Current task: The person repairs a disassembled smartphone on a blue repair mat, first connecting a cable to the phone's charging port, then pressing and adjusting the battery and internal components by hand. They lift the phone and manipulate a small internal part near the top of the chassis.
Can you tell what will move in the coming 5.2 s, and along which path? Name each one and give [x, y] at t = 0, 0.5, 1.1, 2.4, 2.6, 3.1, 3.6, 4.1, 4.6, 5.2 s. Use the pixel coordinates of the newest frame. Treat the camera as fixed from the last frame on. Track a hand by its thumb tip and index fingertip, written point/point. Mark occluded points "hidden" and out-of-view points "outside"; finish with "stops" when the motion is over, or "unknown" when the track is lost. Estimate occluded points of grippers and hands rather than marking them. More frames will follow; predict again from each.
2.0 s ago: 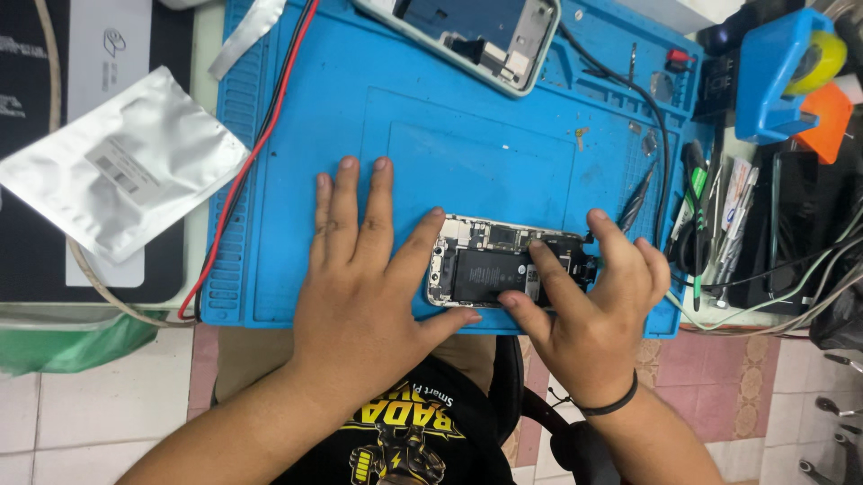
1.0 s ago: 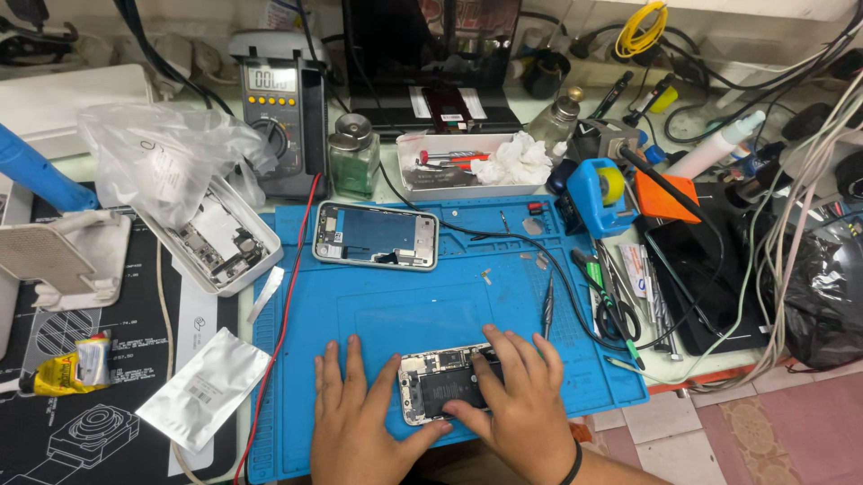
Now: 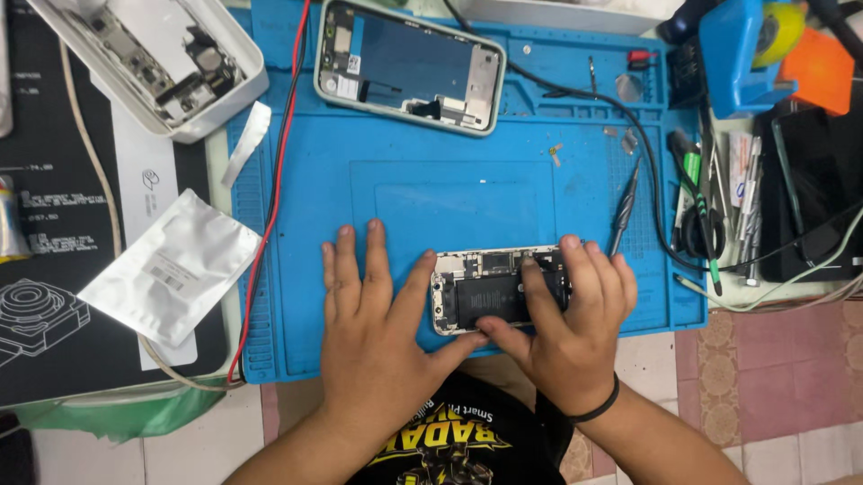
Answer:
black charging port flex cable: [553, 269] [566, 276] [569, 280] [574, 276] [573, 276] [579, 274] [581, 277] [587, 275] [587, 287] [584, 268]
left hand: [478, 339]/[427, 255] [515, 257]/[525, 199] [527, 237]/[549, 150] [522, 230]/[551, 164] [519, 232]/[544, 177] [522, 237]/[544, 188] [535, 248]/[543, 215] [536, 252]/[544, 209] [535, 255]/[545, 206] [535, 247]/[549, 205]
right hand: [481, 319]/[528, 269] [490, 311]/[532, 268] [488, 316]/[533, 270] [496, 303]/[530, 270] [498, 302]/[529, 269] [504, 309]/[541, 269] [499, 310]/[542, 263] [521, 308]/[549, 271] [546, 284]/[557, 268] [541, 286]/[541, 247]

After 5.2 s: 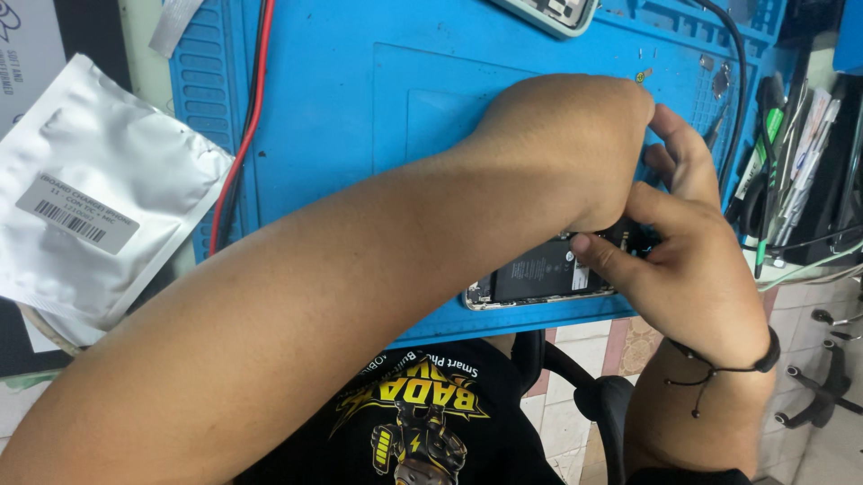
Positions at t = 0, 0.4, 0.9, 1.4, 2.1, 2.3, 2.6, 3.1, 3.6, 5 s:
black charging port flex cable: [634, 238] [633, 241] [633, 233] [643, 237] [629, 233] [634, 275] [633, 264] [635, 255] [640, 252] [631, 233]
left hand: [579, 206]/[601, 154] [583, 219]/[596, 166] [578, 196]/[602, 152] [586, 206]/[603, 153] [576, 194]/[602, 144] [566, 195]/[612, 115] [558, 212]/[606, 120] [594, 190]/[603, 146] [594, 191]/[610, 126] [571, 204]/[592, 156]
right hand: [576, 252]/[586, 207] [583, 253]/[595, 214] [606, 267]/[626, 253] [577, 256]/[592, 241] [597, 259]/[608, 239] [613, 235]/[631, 198] [595, 232]/[593, 200] [597, 233]/[596, 211] [595, 232]/[601, 215] [531, 291]/[587, 227]

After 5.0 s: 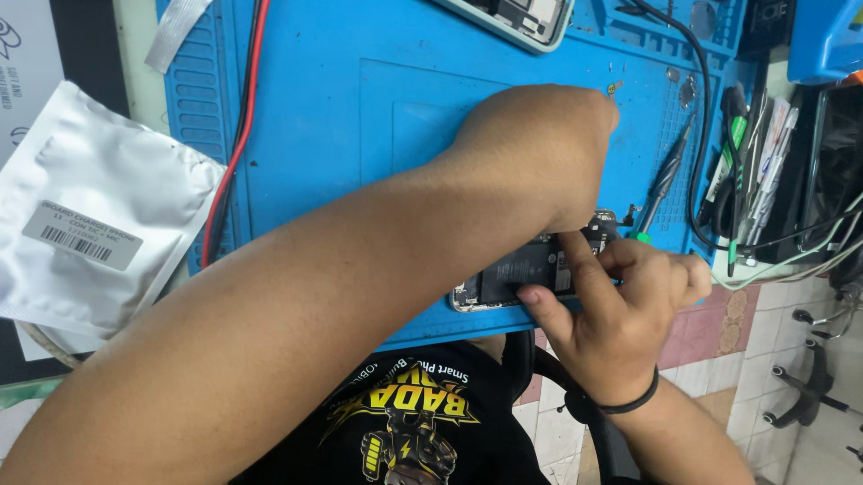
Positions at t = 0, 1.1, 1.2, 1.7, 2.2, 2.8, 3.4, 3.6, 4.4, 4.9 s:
opened smartphone chassis with battery: [529, 269] [542, 270] [520, 257] [538, 271] [513, 301] [490, 323] [480, 329] [482, 335] stops
black charging port flex cable: [604, 232] [710, 262] [710, 262] [710, 262] [710, 262] [646, 387] [590, 393] [639, 386] [634, 341] [576, 318]
left hand: [551, 208]/[570, 162] [485, 322]/[554, 204] [490, 329]/[535, 210] [530, 346]/[486, 249] [483, 336]/[481, 309] [459, 361]/[454, 338] [441, 354]/[446, 338] [452, 370]/[446, 353] [457, 346]/[454, 330] [455, 333]/[462, 314]
right hand: [516, 292]/[568, 230] [544, 296]/[575, 292] [537, 297]/[569, 287] [549, 309]/[564, 240] [514, 330]/[525, 278] [494, 354]/[498, 300] [489, 364]/[494, 313] [495, 368]/[498, 311] [530, 304]/[562, 266] [564, 297]/[558, 272]

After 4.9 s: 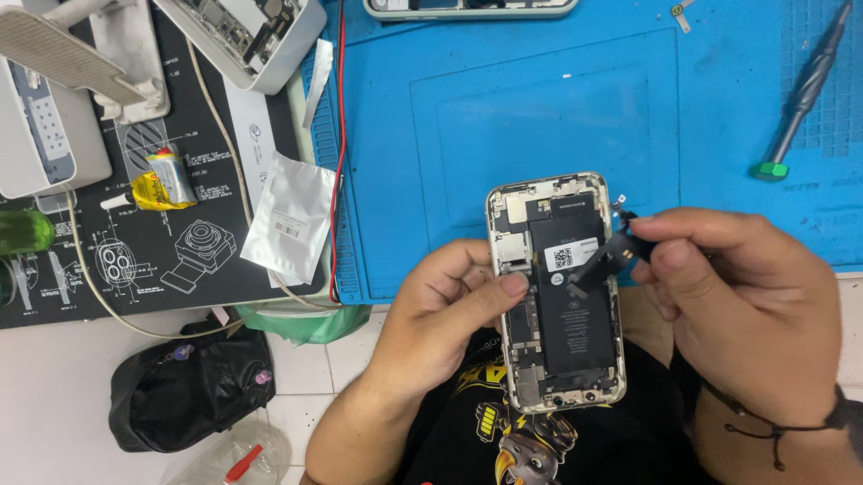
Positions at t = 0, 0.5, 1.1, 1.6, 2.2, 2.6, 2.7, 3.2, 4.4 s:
opened smartphone chassis with battery: [556, 292] [576, 312] [581, 328] [573, 335] [570, 352] [568, 361] [567, 362] [562, 361] [550, 359]
black charging port flex cable: [614, 253] [599, 286] [575, 278] [584, 265] [587, 261] [579, 263] stops
left hand: [511, 282]/[524, 267] [545, 325]/[559, 272] [544, 341]/[564, 281] [536, 320]/[563, 282] [532, 342]/[555, 296] [524, 352]/[547, 302] [522, 355]/[545, 305] [515, 353]/[538, 307] [506, 345]/[527, 301]
right hand: [657, 248]/[648, 221] [619, 305]/[607, 278] [574, 285]/[599, 255] [560, 266]/[588, 236] [559, 284]/[572, 256] [552, 292]/[560, 265] [552, 292]/[558, 265] [547, 294]/[547, 266] [539, 293]/[541, 271]

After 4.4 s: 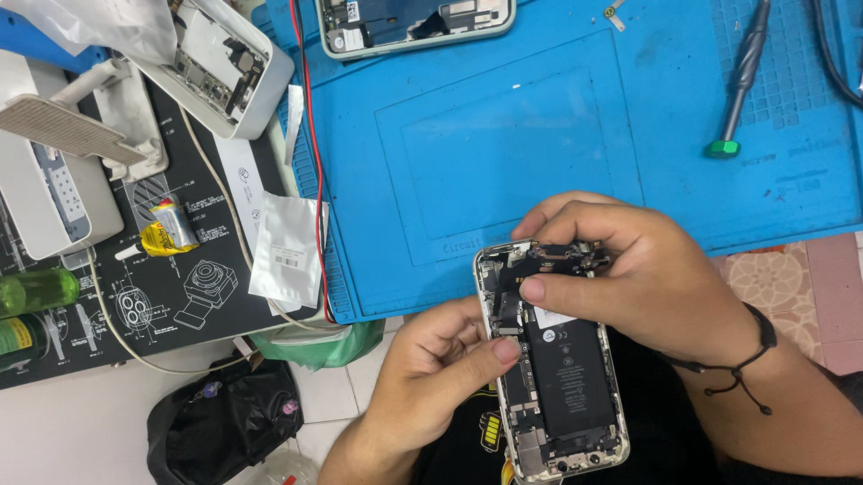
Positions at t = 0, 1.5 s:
opened smartphone chassis with battery: [552, 360] [545, 336]
black charging port flex cable: [545, 261] [587, 261]
left hand: [507, 349]/[524, 303] [505, 305]/[523, 295]
right hand: [533, 293]/[533, 271] [600, 271]/[577, 270]

